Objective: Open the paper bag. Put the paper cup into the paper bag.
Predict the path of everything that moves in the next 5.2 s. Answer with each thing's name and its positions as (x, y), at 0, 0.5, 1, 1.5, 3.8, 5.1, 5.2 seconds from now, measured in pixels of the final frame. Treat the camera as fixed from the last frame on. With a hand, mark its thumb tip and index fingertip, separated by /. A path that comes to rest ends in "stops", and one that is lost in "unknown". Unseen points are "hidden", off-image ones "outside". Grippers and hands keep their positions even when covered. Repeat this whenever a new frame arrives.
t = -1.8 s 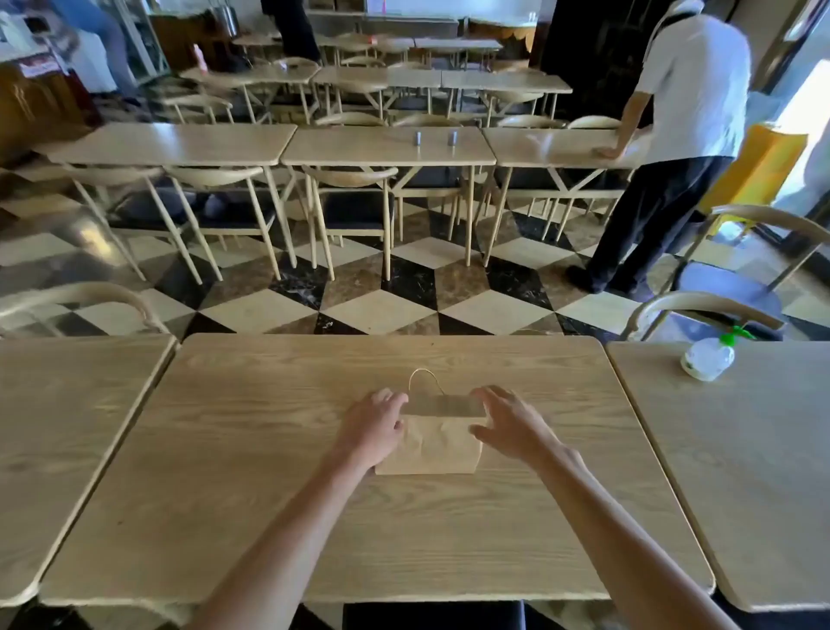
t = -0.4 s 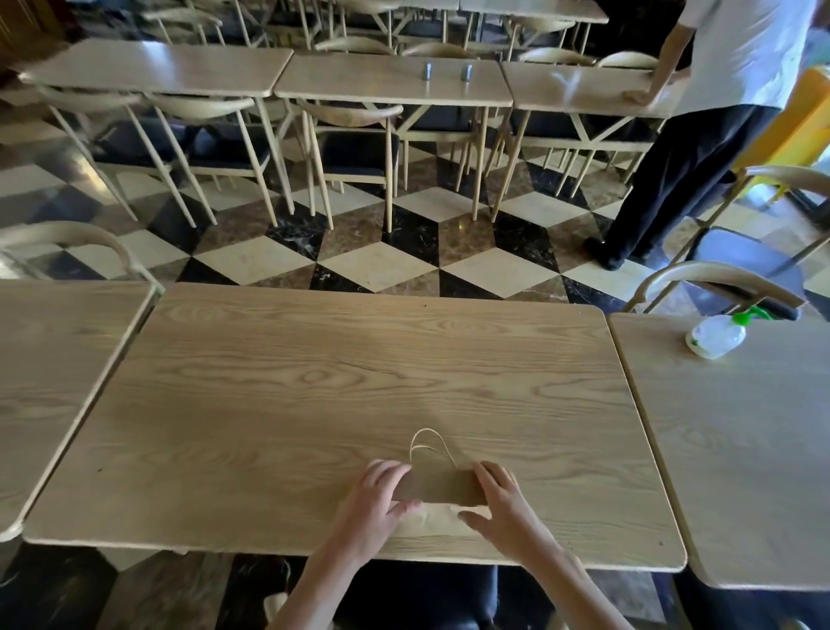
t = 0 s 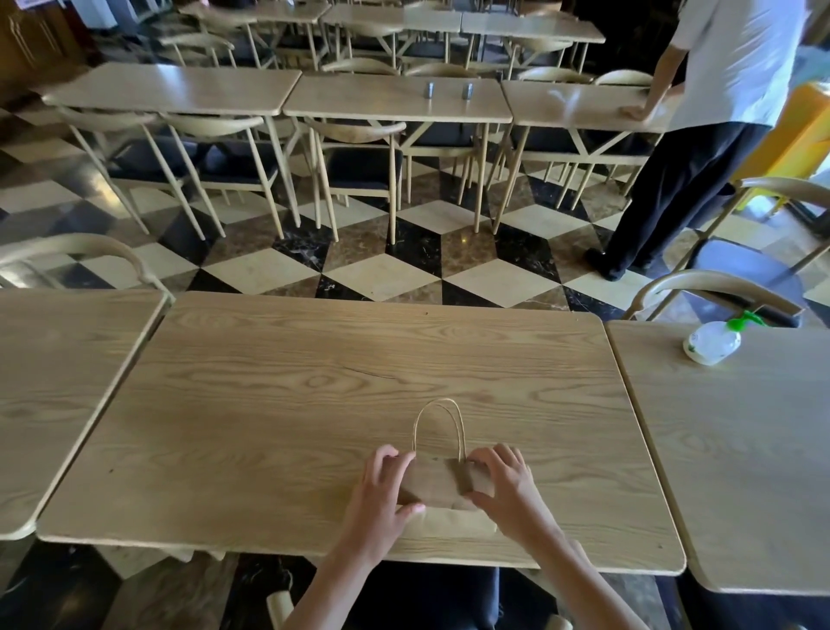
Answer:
brown paper bag with handles: (441, 491) (433, 497) (436, 500) (438, 493) (447, 444) (453, 437) (452, 433)
left hand: (426, 510)/(415, 458) (402, 457)/(395, 470) (393, 489)/(404, 486) (397, 479)/(404, 471) (392, 382)/(431, 398) (364, 461)/(389, 394) (364, 455)/(389, 385)
right hand: (464, 499)/(467, 458) (484, 506)/(490, 509) (481, 500)/(490, 507) (498, 485)/(491, 474) (488, 459)/(471, 429) (522, 463)/(501, 404) (515, 462)/(499, 400)

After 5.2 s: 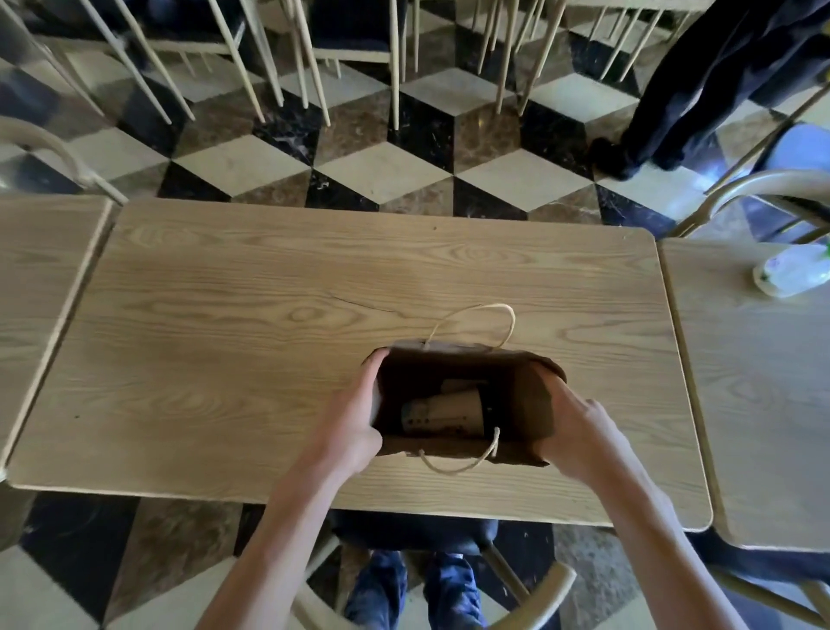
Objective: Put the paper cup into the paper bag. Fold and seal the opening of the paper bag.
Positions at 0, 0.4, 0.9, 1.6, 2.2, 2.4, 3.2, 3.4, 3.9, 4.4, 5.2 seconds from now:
brown paper bag with handles: (464, 408) (458, 395) (451, 387) (453, 389) (447, 386) (450, 388) (454, 381) stops
printed paper cup: (445, 413) (445, 413) (445, 413) (445, 413) (437, 408) (437, 410) (430, 400) (432, 398) (434, 392) (438, 385) (438, 385)
left hand: (353, 433)/(384, 345) (390, 428)/(383, 341) (399, 432)/(372, 334) (413, 435)/(376, 335) (423, 425)/(375, 335) (409, 414)/(369, 334) (412, 416)/(372, 331) (413, 420)/(372, 331) (412, 423)/(372, 331) (410, 426)/(375, 333) (397, 422)/(378, 327)
right hand: (544, 447)/(529, 365) (512, 397)/(536, 371) (547, 411)/(525, 339) (500, 403)/(504, 335) (454, 398)/(452, 393) (450, 395)/(452, 393) (415, 383)/(433, 389) (424, 374)/(436, 386) (434, 360)/(439, 384) (503, 358)/(502, 361) (542, 413)/(523, 344)

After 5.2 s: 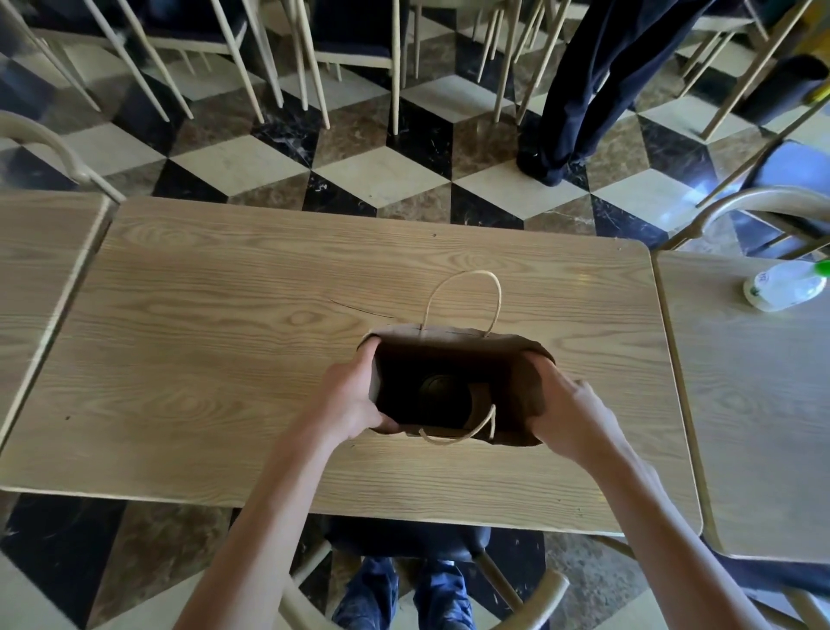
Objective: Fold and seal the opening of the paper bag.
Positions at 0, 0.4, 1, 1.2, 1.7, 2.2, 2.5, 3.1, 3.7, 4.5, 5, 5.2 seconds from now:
brown paper bag with handles: (455, 387) (451, 388) (456, 397) (452, 400) (453, 399) (449, 406) (447, 406) stops
left hand: (397, 429)/(380, 334) (410, 399)/(400, 334) (395, 429)/(380, 372) (401, 412)/(401, 381) (394, 387)/(377, 368) (420, 426)/(412, 377) (437, 437)/(439, 364) (423, 407)/(433, 363) (444, 398)/(440, 365) (431, 393)/(422, 360) (424, 379)/(376, 387) (406, 376)/(394, 391)
right hand: (541, 423)/(523, 353) (529, 407)/(518, 346) (523, 446)/(532, 401) (510, 425)/(512, 403) (511, 407)/(533, 382) (476, 424)/(487, 380) (442, 431)/(452, 368) (451, 405)/(446, 360) (444, 412)/(450, 361) (444, 375)/(458, 365) (476, 379)/(504, 399) (474, 378)/(486, 394)

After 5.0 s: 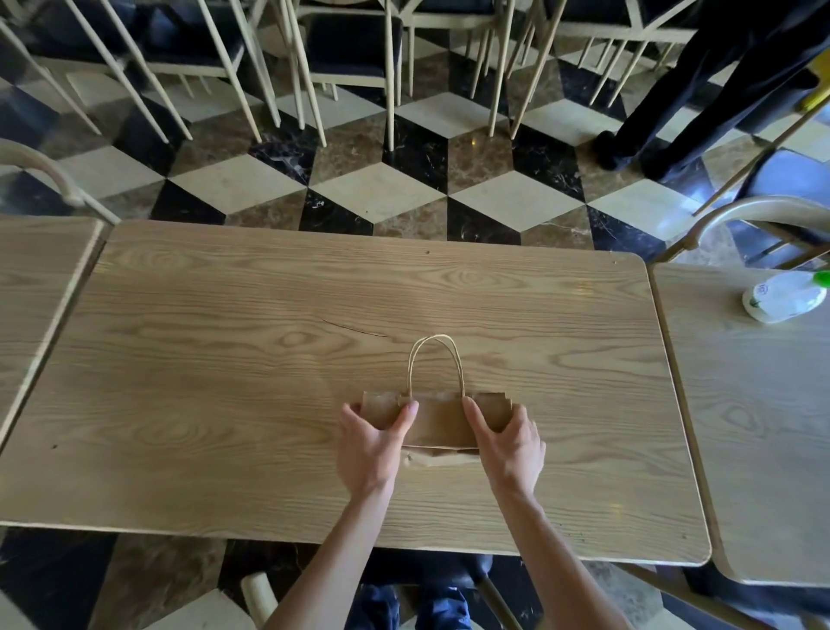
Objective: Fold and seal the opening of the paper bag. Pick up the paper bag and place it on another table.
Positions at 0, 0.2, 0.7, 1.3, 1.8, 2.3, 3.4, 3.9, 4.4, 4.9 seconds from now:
brown paper bag with handles: (437, 427) (434, 430) (437, 433) (438, 429) (433, 423) (438, 428) (455, 404) (523, 257) (351, 359) hidden
left hand: (415, 403)/(367, 410) (397, 400)/(385, 415) (369, 392)/(377, 432) (370, 402)/(364, 409) (419, 417)/(399, 390) (420, 411)/(365, 408) (316, 291)/(315, 360) unknown
right hand: (469, 401)/(498, 421) (466, 401)/(479, 417) (506, 400)/(512, 446) (498, 398)/(508, 419) (437, 419)/(459, 401) (457, 414)/(511, 412) (579, 308)/(576, 362) outside/(811, 36) unknown

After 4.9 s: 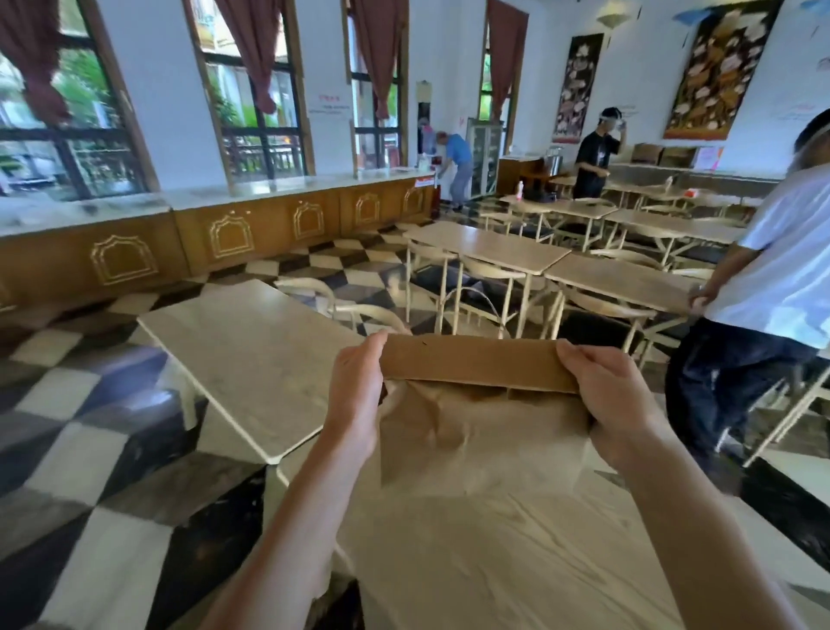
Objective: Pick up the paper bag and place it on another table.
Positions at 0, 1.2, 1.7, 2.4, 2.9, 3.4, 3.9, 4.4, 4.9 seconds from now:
brown paper bag with handles: (480, 414) (8, 444) (33, 377) (97, 288) (131, 262) (195, 266) (238, 277) (242, 301) (243, 303)
left hand: (383, 330)/(403, 334) outside outside (41, 264)/(51, 278) (104, 242)/(110, 246) (181, 245)/(188, 255) (229, 258)/(229, 275) (239, 289)/(235, 298) (241, 289)/(229, 294)
right hand: (559, 339)/(537, 358) (92, 347)/(88, 374) (95, 309)/(91, 334) (121, 249)/(131, 267) (165, 240)/(161, 248) (219, 250)/(217, 260) (259, 273)/(255, 282) (259, 305)/(252, 304) (259, 312)/(255, 312)

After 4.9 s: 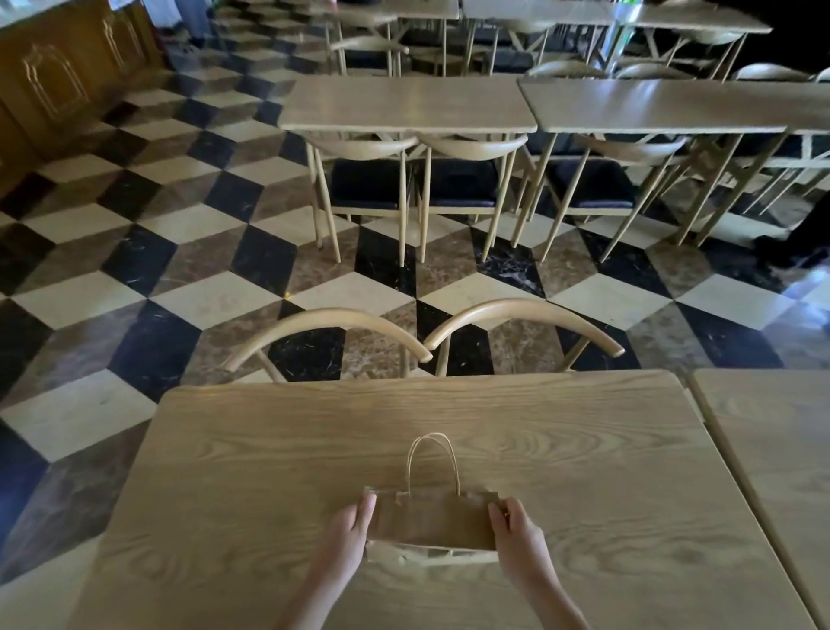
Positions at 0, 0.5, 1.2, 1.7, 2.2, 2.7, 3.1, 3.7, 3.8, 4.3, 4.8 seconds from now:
brown paper bag with handles: (433, 526) (426, 534) (429, 535) (422, 543) (422, 543) (420, 540) (424, 538) (424, 542) (423, 542) (427, 548) (433, 548)
left hand: (369, 495)/(361, 534) (400, 532)/(407, 506) (395, 564)/(408, 494) (422, 575)/(407, 511) (410, 537)/(402, 521) (400, 515)/(362, 504) (397, 508)/(358, 507) (359, 499)/(363, 551) (353, 503)/(364, 553) (361, 498)/(367, 541) (358, 501)/(358, 547)
right hand: (492, 511)/(499, 523) (453, 538)/(459, 520) (460, 532)/(439, 497) (427, 571)/(436, 516) (431, 508)/(435, 517) (445, 502)/(465, 495) (454, 500)/(482, 493) (469, 501)/(489, 540) (477, 502)/(493, 542) (491, 515)/(490, 546) (490, 506)/(495, 528)

